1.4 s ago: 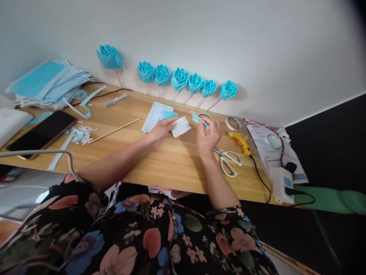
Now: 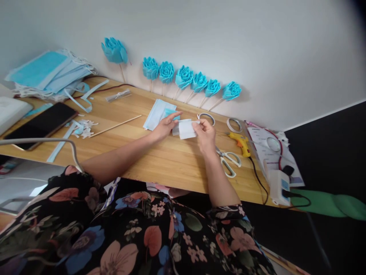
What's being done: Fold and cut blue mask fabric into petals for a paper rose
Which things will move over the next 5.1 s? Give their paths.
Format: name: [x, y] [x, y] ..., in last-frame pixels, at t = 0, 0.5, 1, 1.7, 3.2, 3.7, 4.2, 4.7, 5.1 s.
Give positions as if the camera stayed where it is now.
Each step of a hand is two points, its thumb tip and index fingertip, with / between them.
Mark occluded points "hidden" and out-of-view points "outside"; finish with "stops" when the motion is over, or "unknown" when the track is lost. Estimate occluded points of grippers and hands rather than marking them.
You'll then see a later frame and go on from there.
left hand: [182, 120]/[183, 113] [185, 120]/[185, 114] [184, 124]/[184, 112] [182, 118]/[182, 109] [184, 124]/[181, 123] [178, 123]/[178, 124] [179, 123]/[180, 118] [184, 126]/[183, 123] [182, 125]/[181, 122]
right hand: [193, 122]/[195, 124] [188, 124]/[190, 126] [187, 124]/[187, 123] [186, 125]/[183, 124] [186, 123]/[187, 131] [188, 126]/[188, 126] [192, 121]/[188, 126] [186, 124]/[187, 128] [187, 124]/[186, 121]

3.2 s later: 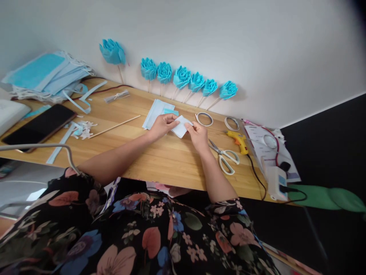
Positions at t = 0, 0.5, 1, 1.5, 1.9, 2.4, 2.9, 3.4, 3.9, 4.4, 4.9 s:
left hand: [183, 123]/[179, 123] [177, 122]/[177, 123] [178, 122]/[179, 117] [183, 125]/[182, 122] [180, 124]/[180, 122] [179, 121]/[178, 119] [179, 122]/[180, 117] [174, 120]/[175, 121] [176, 115]/[179, 116] [182, 118]/[173, 124] [181, 115]/[177, 121]
right hand: [185, 123]/[186, 130] [187, 125]/[187, 125] [190, 120]/[186, 125] [184, 123]/[185, 127] [185, 123]/[185, 120] [183, 125]/[183, 120] [186, 122]/[185, 128] [190, 121]/[185, 121] [183, 126]/[181, 128] [183, 125]/[182, 128] [184, 124]/[184, 130]

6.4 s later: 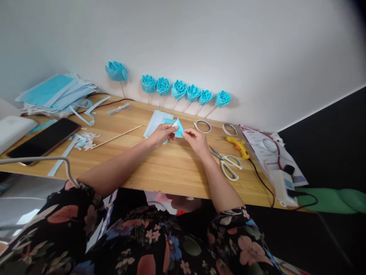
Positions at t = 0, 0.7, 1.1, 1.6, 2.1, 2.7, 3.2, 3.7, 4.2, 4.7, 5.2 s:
small blue and white mask fabric piece: [178, 128] [179, 128] [184, 129] [181, 136] [180, 130] [180, 132] [181, 136] [180, 133] stops
left hand: [182, 127]/[176, 133] [181, 124]/[176, 132] [182, 126]/[180, 132] [180, 131]/[176, 135] [180, 126]/[177, 128] [179, 125]/[176, 126] [182, 132]/[183, 120] [182, 128]/[177, 131] [181, 128]/[177, 129] [177, 131]/[178, 131] [182, 129]/[182, 129]
right hand: [182, 133]/[181, 133] [180, 134]/[178, 130] [191, 125]/[190, 127] [190, 126]/[184, 127] [183, 130]/[186, 136] [188, 132]/[183, 131] [183, 131]/[182, 134] [185, 129]/[184, 132] [187, 128]/[186, 129] [190, 127]/[187, 126] [182, 133]/[182, 135]

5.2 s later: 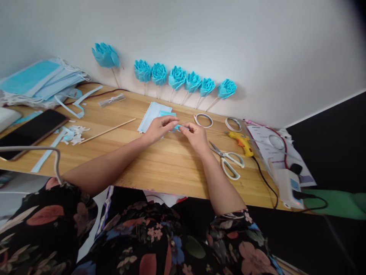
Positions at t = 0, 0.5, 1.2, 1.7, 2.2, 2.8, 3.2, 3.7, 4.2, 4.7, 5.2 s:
left hand: [178, 123]/[179, 122] [173, 125]/[169, 129] [176, 122]/[170, 127] [180, 122]/[173, 125] [176, 121]/[174, 120] [176, 120]/[177, 122] [179, 122]/[172, 127] [175, 121]/[169, 127] [171, 111]/[174, 117] [180, 122]/[174, 123] [176, 123]/[174, 121]
right hand: [179, 127]/[179, 130] [178, 127]/[179, 131] [178, 129]/[176, 124] [179, 126]/[179, 133] [182, 125]/[182, 124] [179, 126]/[178, 129] [177, 125]/[179, 133] [177, 127]/[180, 136] [182, 122]/[180, 131] [186, 118]/[179, 127] [179, 125]/[180, 122]

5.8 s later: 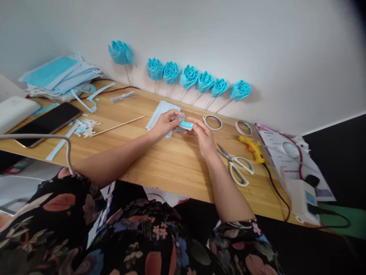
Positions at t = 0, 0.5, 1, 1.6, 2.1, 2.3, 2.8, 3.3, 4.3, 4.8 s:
left hand: [184, 120]/[182, 118] [185, 124]/[187, 120] [187, 118]/[187, 117] [191, 124]/[183, 127] [186, 116]/[178, 124] [186, 116]/[177, 124] [191, 122]/[181, 128] [186, 116]/[177, 124] stops
right hand: [192, 123]/[187, 121] [183, 128]/[185, 134] [186, 125]/[189, 134] [192, 122]/[185, 133] [184, 128]/[180, 134] [182, 130]/[178, 136] [185, 128]/[186, 137] [183, 129]/[184, 134] [185, 127]/[185, 134] [186, 127]/[186, 134]

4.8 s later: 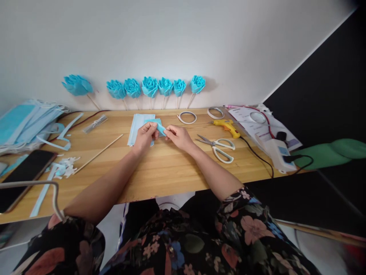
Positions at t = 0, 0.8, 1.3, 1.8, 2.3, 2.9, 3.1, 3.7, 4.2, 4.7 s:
small blue and white mask fabric piece: [161, 129] [162, 127] [162, 128] [161, 129] [163, 131] [167, 125] [167, 126] [168, 126] [167, 126] [165, 124]
left hand: [158, 122]/[156, 131] [159, 122]/[158, 125] [161, 126]/[157, 133] [158, 122]/[154, 131] [161, 126]/[157, 132] [166, 129]/[159, 130] [168, 131]/[160, 133] [167, 131]/[160, 135] [166, 130]/[160, 132] [162, 126]/[157, 126]
right hand: [163, 131]/[167, 138] [165, 129]/[168, 135] [162, 132]/[167, 140] [162, 132]/[165, 140] [161, 133]/[168, 139] [170, 121]/[171, 126] [172, 118]/[172, 124] [168, 122]/[171, 127] [172, 119]/[174, 127] [172, 118]/[167, 122]

